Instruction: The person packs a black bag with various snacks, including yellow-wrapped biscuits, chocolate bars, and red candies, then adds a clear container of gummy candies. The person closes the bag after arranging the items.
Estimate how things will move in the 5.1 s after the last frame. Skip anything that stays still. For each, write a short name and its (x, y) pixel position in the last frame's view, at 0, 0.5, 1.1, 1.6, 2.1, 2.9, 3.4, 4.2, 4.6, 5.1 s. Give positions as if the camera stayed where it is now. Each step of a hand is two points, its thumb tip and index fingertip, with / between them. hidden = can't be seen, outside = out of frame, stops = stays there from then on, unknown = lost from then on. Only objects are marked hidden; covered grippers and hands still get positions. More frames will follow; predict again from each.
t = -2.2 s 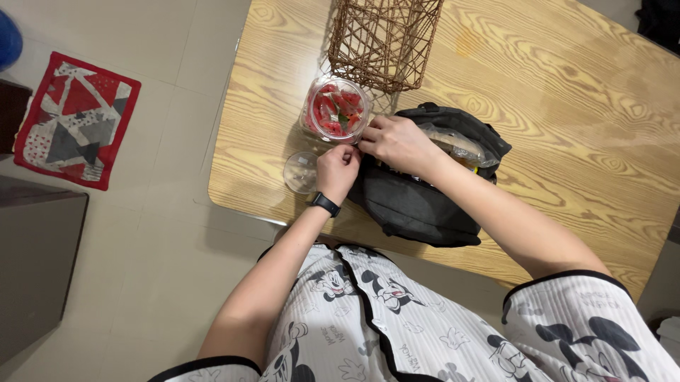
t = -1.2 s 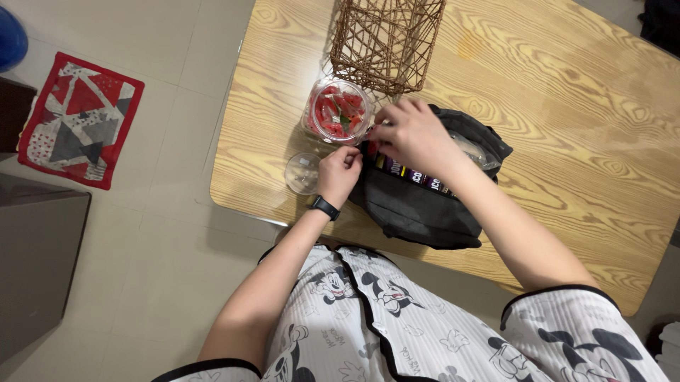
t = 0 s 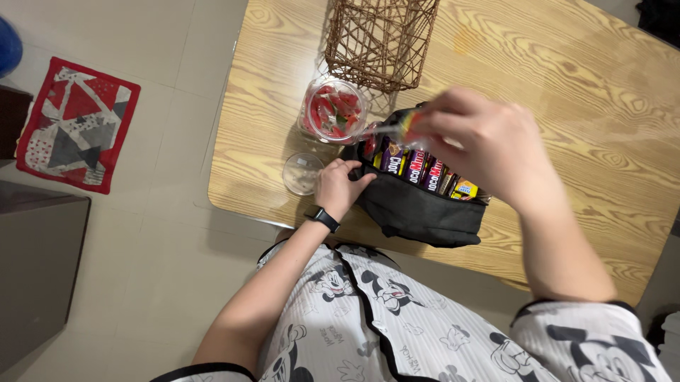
red watermelon lollipop in clear wrapper: (409, 127) (378, 165) hidden hidden hidden hidden hidden hidden hidden hidden
red watermelon lollipop in clear wrapper: hidden hidden hidden hidden hidden (342, 99) (430, 132) (360, 157) (357, 155) hidden
left hand: (372, 176)/(358, 163) (371, 177)/(356, 162) (371, 179)/(356, 161) (371, 174)/(357, 158) (368, 166)/(356, 143) (360, 165)/(360, 143) (362, 161)/(359, 147) (353, 160)/(356, 148) (352, 159)/(349, 156) (366, 165)/(355, 165)
right hand: (416, 144)/(418, 135) (391, 179)/(389, 177) (372, 169)/(373, 167) (358, 116)/(362, 110) (335, 104)/(346, 97) (346, 97)/(354, 100) (445, 137)/(438, 127) (372, 177)/(367, 176) (366, 164)/(360, 160) (373, 152)/(371, 143)

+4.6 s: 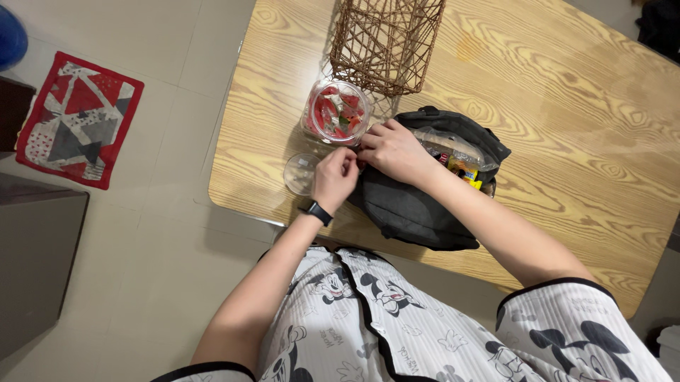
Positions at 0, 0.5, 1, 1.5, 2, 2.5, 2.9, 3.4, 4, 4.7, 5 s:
red watermelon lollipop in clear wrapper: hidden hidden hidden hidden hidden (350, 90) (423, 120) (382, 169) (364, 152) stops
left hand: (355, 159)/(353, 156) (369, 165)/(358, 165) (371, 165)/(362, 154) (367, 168)/(359, 161) (367, 168)/(360, 163) (367, 167)/(360, 163) (365, 166)/(359, 163) (361, 158)/(355, 157) (361, 160)/(353, 157) (362, 179)/(353, 180) (367, 175)/(353, 176)
right hand: (369, 163)/(363, 159) (376, 152)/(375, 143) (341, 100)/(343, 93) (335, 99)/(344, 92) (341, 100)/(349, 95) (356, 93)/(367, 97) (442, 121)/(429, 113) (392, 178)/(379, 173) (376, 167)/(368, 167) (381, 163)/(380, 161) (379, 158)/(378, 155)

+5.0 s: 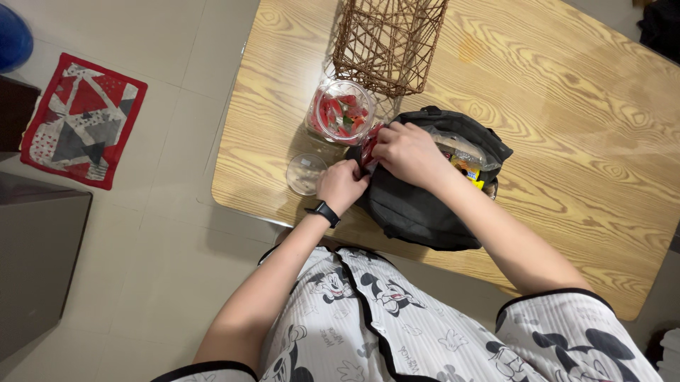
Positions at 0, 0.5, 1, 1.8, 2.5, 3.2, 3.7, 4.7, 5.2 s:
red watermelon lollipop in clear wrapper: hidden hidden hidden (408, 162) (374, 181) (367, 169) (369, 161) hidden hidden
right hand: (381, 159)/(380, 156) (359, 104)/(363, 101) (348, 98)/(355, 90) (415, 168)/(405, 164) (387, 188)/(380, 188) (382, 180)/(375, 181) (379, 167)/(379, 168) (374, 135)/(366, 128) (345, 105)/(345, 98)

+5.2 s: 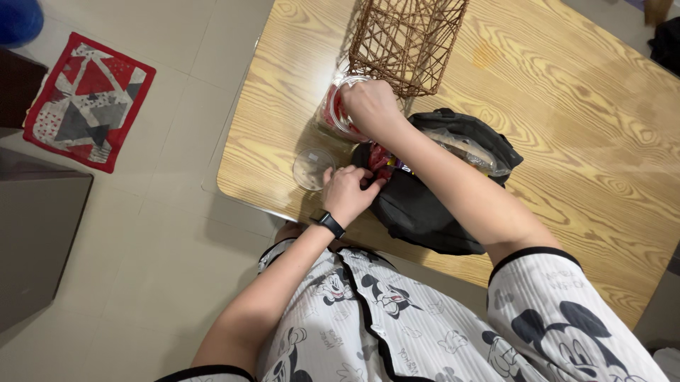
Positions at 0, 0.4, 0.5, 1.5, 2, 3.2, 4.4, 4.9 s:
red watermelon lollipop in clear wrapper: hidden hidden hidden (410, 161) (379, 179) stops
red watermelon lollipop in clear wrapper: hidden hidden hidden hidden hidden hidden (369, 107) (419, 159)
left hand: (382, 181)/(368, 179) (384, 183)/(368, 178) (385, 182)/(369, 179) (372, 181)/(364, 183) (365, 182)/(362, 183) (367, 183)/(364, 185) (367, 174)/(362, 174) (365, 172)/(362, 171)
right hand: (357, 105)/(358, 98) (355, 104)/(356, 101) (356, 105)/(356, 100) (430, 169)/(415, 157) (387, 180)/(376, 178) (384, 189)/(372, 181) (371, 109)/(373, 103) (431, 164)/(417, 158)

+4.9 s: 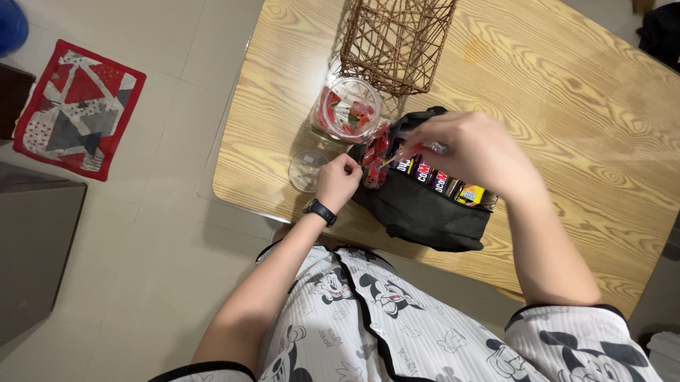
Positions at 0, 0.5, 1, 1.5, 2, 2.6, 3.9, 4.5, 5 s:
red watermelon lollipop in clear wrapper: (409, 151) (404, 150) (383, 158) (371, 167) (371, 164) hidden hidden hidden hidden
left hand: (358, 167)/(355, 167) (358, 166)/(354, 167) (358, 166)/(355, 167) (358, 166)/(354, 167) (359, 167)/(354, 169) (374, 170)/(366, 155) (371, 167)/(361, 163) (355, 158)/(350, 160) (357, 167)/(352, 168)
right hand: (421, 156)/(408, 149) (425, 154)/(410, 142) (396, 164)/(384, 156) (376, 168)/(365, 166) (377, 160)/(371, 152) (378, 154)/(377, 151) (384, 144)/(381, 134) (375, 168)/(367, 160) (378, 160)/(372, 158)

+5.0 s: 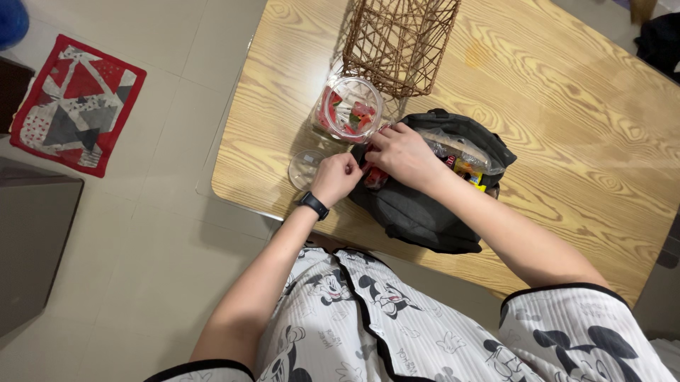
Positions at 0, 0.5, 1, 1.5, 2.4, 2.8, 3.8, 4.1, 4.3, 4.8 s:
red watermelon lollipop in clear wrapper: hidden hidden hidden hidden hidden (339, 107) (369, 167) (365, 167) stops
left hand: (357, 168)/(353, 170) (368, 168)/(355, 168) (370, 170)/(364, 162) (373, 166)/(356, 160) (359, 159)/(355, 159) (358, 159)/(355, 158) (357, 160)/(353, 160) stops
right hand: (379, 161)/(373, 160) (381, 153)/(375, 146) (387, 150)/(386, 146) (386, 149)/(380, 145) (345, 115)/(340, 110) (348, 118)/(341, 111) (380, 167)/(375, 166) (367, 165)/(369, 162) (368, 164)/(371, 162) (368, 172)/(367, 169)

